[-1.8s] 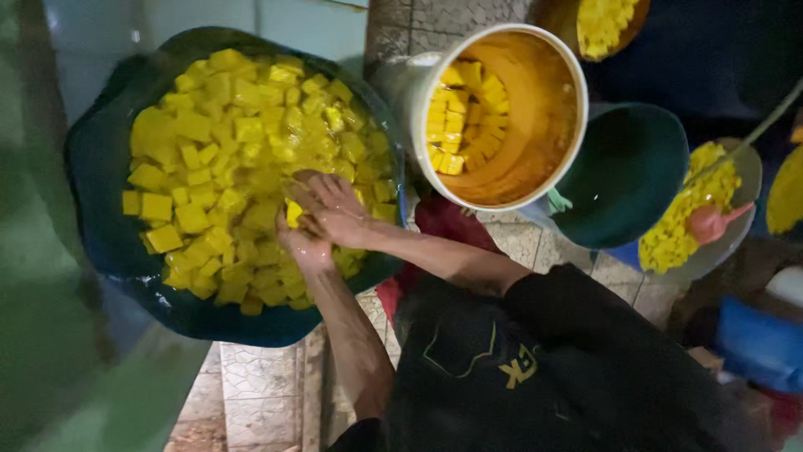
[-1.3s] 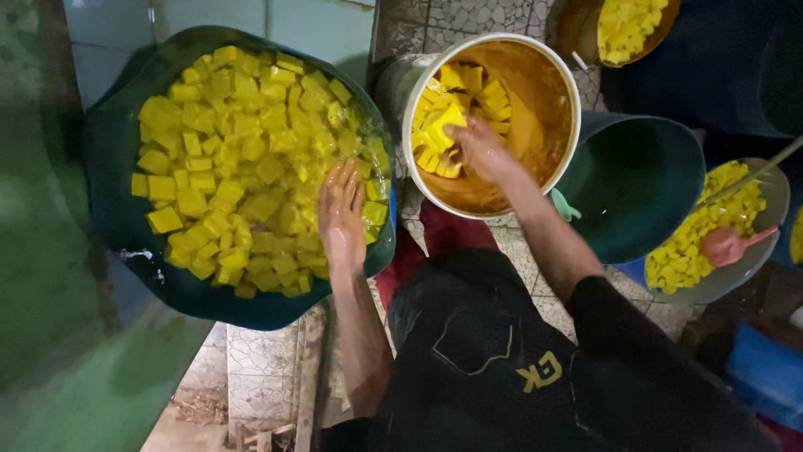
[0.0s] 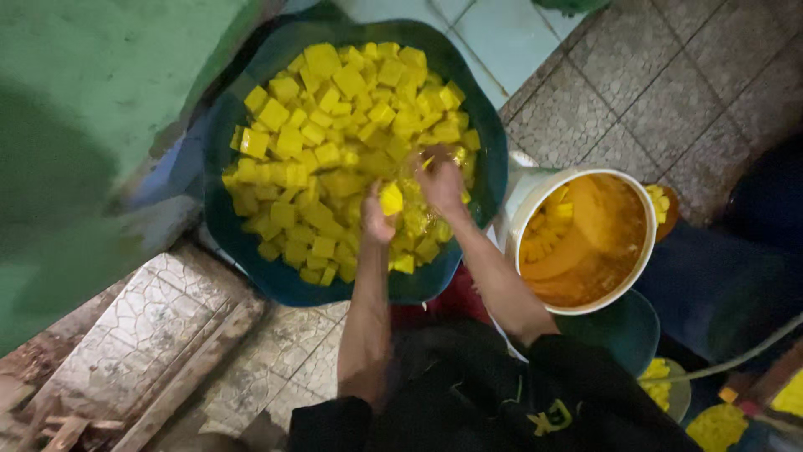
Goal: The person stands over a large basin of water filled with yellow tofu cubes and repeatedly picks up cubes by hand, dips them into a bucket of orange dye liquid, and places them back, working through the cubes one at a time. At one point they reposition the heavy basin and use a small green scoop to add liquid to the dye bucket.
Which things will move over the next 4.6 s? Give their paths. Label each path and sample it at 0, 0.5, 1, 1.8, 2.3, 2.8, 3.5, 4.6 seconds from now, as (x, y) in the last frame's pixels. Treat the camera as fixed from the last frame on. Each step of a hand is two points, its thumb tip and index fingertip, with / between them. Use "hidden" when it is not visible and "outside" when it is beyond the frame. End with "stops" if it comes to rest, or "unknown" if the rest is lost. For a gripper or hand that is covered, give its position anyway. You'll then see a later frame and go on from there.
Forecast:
stack of yellow tofu cubes: (391, 198) (374, 179) (356, 188) (298, 206) (390, 190) (542, 209) hidden hidden
left hand: (377, 163)/(390, 163) (363, 151)/(368, 146) (335, 167)/(346, 156) (265, 198)/(273, 178) (360, 168)/(391, 153) (477, 215)/(476, 193) (325, 176)/(306, 177) (235, 189)/(245, 165)
right hand: (406, 147)/(422, 140) (406, 96)/(426, 69) (381, 80)/(402, 49) (305, 134)/(308, 110) (392, 209)/(422, 164) (531, 199)/(539, 189) (378, 181)/(374, 158) (258, 190)/(245, 151)

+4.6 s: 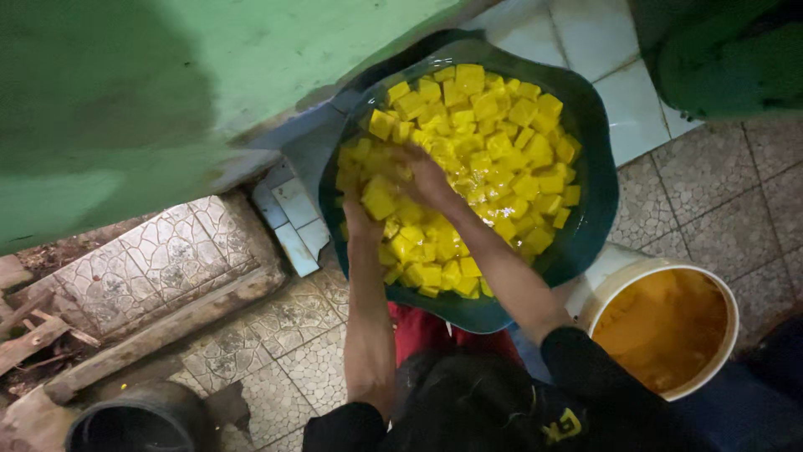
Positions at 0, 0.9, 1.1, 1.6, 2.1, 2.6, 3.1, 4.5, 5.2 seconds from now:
stack of yellow tofu cubes: (379, 197) (374, 201) (374, 197) (402, 207) (555, 257) (594, 305) hidden hidden hidden
left hand: (354, 166)/(368, 149) (356, 179)/(363, 164) (346, 175)/(364, 154) (380, 189)/(397, 175) (555, 234)/(565, 216) (538, 259)/(537, 237) (447, 237)/(440, 229) (486, 261)/(480, 241) (452, 181)/(436, 176)
right hand: (379, 176)/(382, 136) (366, 181)/(363, 154) (380, 164)/(373, 143) (427, 194)/(435, 165) (554, 259)/(587, 234) (602, 287)/(611, 276) (524, 259)/(539, 240) (599, 280)/(622, 271) (657, 442)/(656, 438)

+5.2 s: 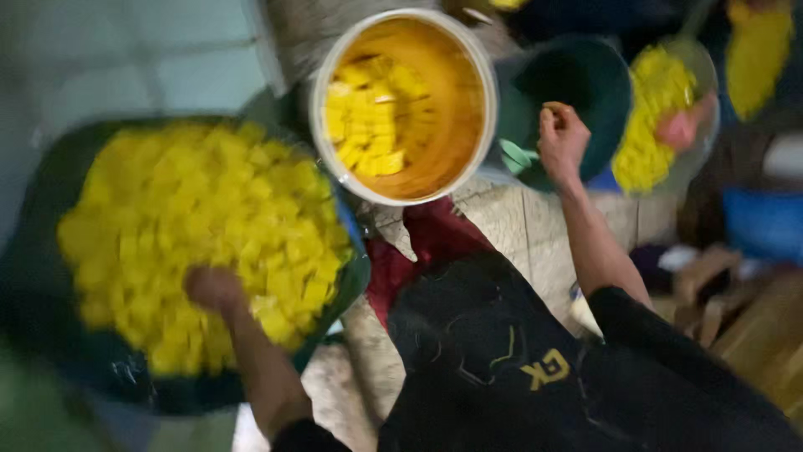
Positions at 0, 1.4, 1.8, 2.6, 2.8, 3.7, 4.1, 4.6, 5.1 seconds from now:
white bucket with orange-stained interior: (403, 108) (383, 116) (389, 113) (398, 108) stops
small green scoop: (516, 156) (513, 141) (499, 131) (433, 100) (395, 103) (522, 47) (557, 96) (511, 153) (511, 153)
left hand: (209, 247)/(203, 259) (338, 236)/(309, 215) (348, 221)/(318, 199) (381, 99)/(352, 55) (385, 107)/(354, 65) (399, 93)/(363, 54) (408, 69)/(384, 41) (296, 285)/(277, 293) (302, 249)/(281, 231)
right hand: (547, 109)/(546, 105) (498, 149)/(504, 145) (492, 133)/(489, 125) (460, 138)/(465, 150) (415, 134)/(417, 142) (503, 116)/(513, 91) (558, 106)/(569, 94) (447, 179)/(436, 164) (308, 244)/(304, 226)

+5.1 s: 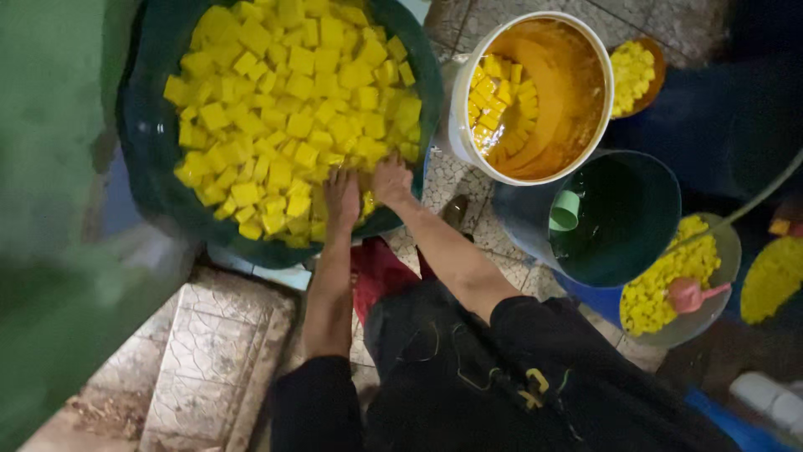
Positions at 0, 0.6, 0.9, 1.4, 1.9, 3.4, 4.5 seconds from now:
stack of yellow tofu cubes: hidden (331, 187) (332, 188) (337, 179) (328, 175) (514, 118) hidden
left hand: (362, 174)/(358, 147) (327, 172)/(323, 159) (312, 155)/(324, 152) (321, 148)/(330, 145) (291, 151)/(315, 139) (447, 127)/(444, 96) (384, 187)/(345, 188)
right hand: (373, 171)/(379, 155) (344, 169)/(362, 147) (354, 142)/(378, 112) (364, 156)/(364, 125) (353, 135)/(366, 115) (517, 99)/(516, 90) (477, 65)/(472, 46)

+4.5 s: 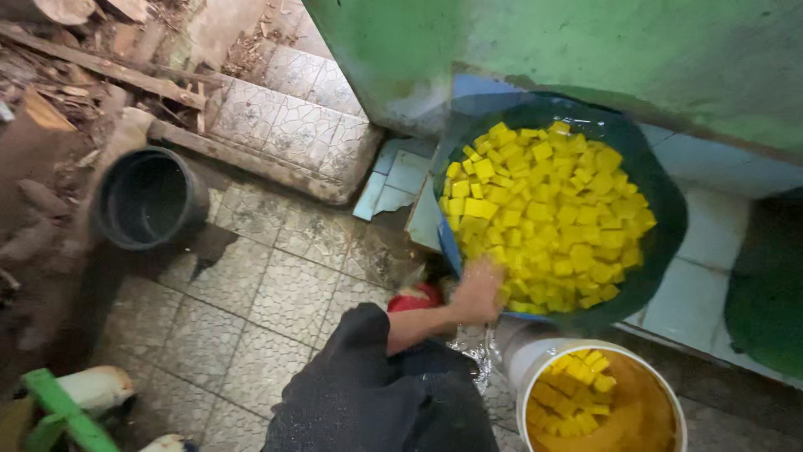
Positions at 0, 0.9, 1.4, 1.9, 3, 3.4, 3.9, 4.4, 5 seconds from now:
white bucket with orange-stained interior: (595, 402) (595, 402) (595, 402) (595, 402) (462, 380) (465, 376) (459, 388) stops
left hand: (507, 297)/(504, 264) (464, 247)/(446, 215) (460, 240)/(445, 210) (460, 238)/(444, 207) (459, 259)/(445, 229) (411, 254)/(413, 246) (499, 267)/(510, 267) (503, 250)/(510, 243) (525, 225)/(522, 235)
right hand: (617, 384)/(630, 379) (576, 382)/(589, 374) unknown

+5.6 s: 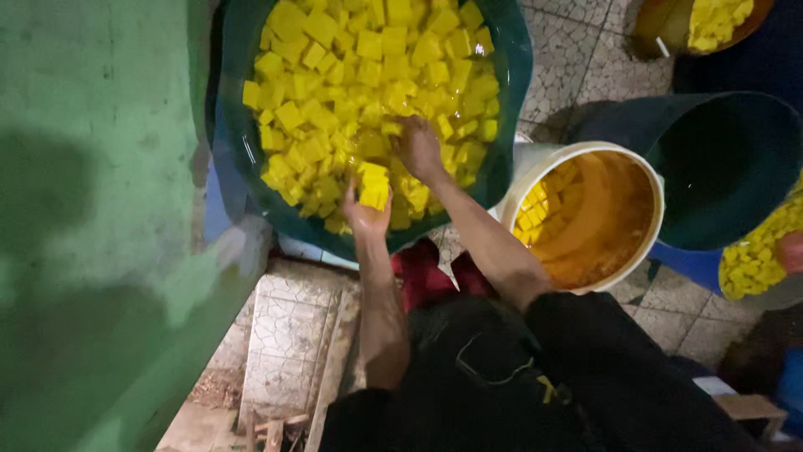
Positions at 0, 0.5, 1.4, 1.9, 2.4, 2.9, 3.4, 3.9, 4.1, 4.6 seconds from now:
stack of yellow tofu cubes: (374, 187) (500, 204) hidden hidden hidden hidden hidden hidden hidden hidden
stack of yellow tofu cubes: hidden hidden hidden hidden (352, 184) (357, 201) (474, 207) (528, 238) hidden hidden
left hand: (346, 165)/(365, 152) (466, 180)/(491, 162) (419, 162)/(417, 140) (370, 142)/(384, 141) (320, 164)/(332, 153) (317, 187)/(332, 169) (429, 184)/(465, 162) (412, 205)/(414, 187) (380, 192)/(370, 185) (394, 162)/(382, 145)
right hand: (381, 138)/(382, 112) (501, 220)/(517, 172) (472, 151)/(479, 141) (387, 154)/(397, 128) (339, 159)/(346, 132) (356, 140)/(353, 113) (472, 234)/(487, 180) (513, 245)/(528, 222) (519, 234)/(539, 218) (399, 145)/(397, 117)

